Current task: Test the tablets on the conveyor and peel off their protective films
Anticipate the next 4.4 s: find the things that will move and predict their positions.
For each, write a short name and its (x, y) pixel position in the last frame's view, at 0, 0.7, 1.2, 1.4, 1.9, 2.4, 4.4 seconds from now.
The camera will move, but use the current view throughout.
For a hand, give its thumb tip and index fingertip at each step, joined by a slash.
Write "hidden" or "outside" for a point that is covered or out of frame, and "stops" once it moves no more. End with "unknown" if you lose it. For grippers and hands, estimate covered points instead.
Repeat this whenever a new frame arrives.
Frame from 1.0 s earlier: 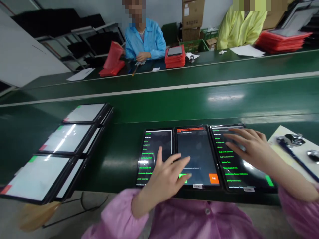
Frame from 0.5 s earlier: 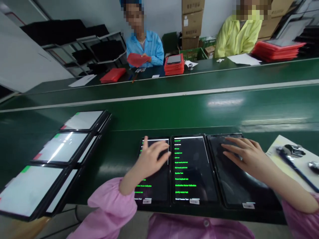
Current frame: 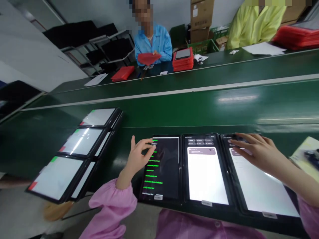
left hand: (153, 146)/(153, 143) (153, 146)/(157, 144) (152, 146)/(157, 144) (151, 146)/(157, 143) (150, 158)/(154, 149) (171, 153)/(173, 144) (27, 219)/(53, 208)
right hand: (236, 149)/(228, 142) (203, 149)/(197, 141) (195, 145)/(192, 142) (195, 147)/(192, 142) (276, 161)/(263, 151) (221, 160)/(216, 150) (135, 172)/(134, 162)

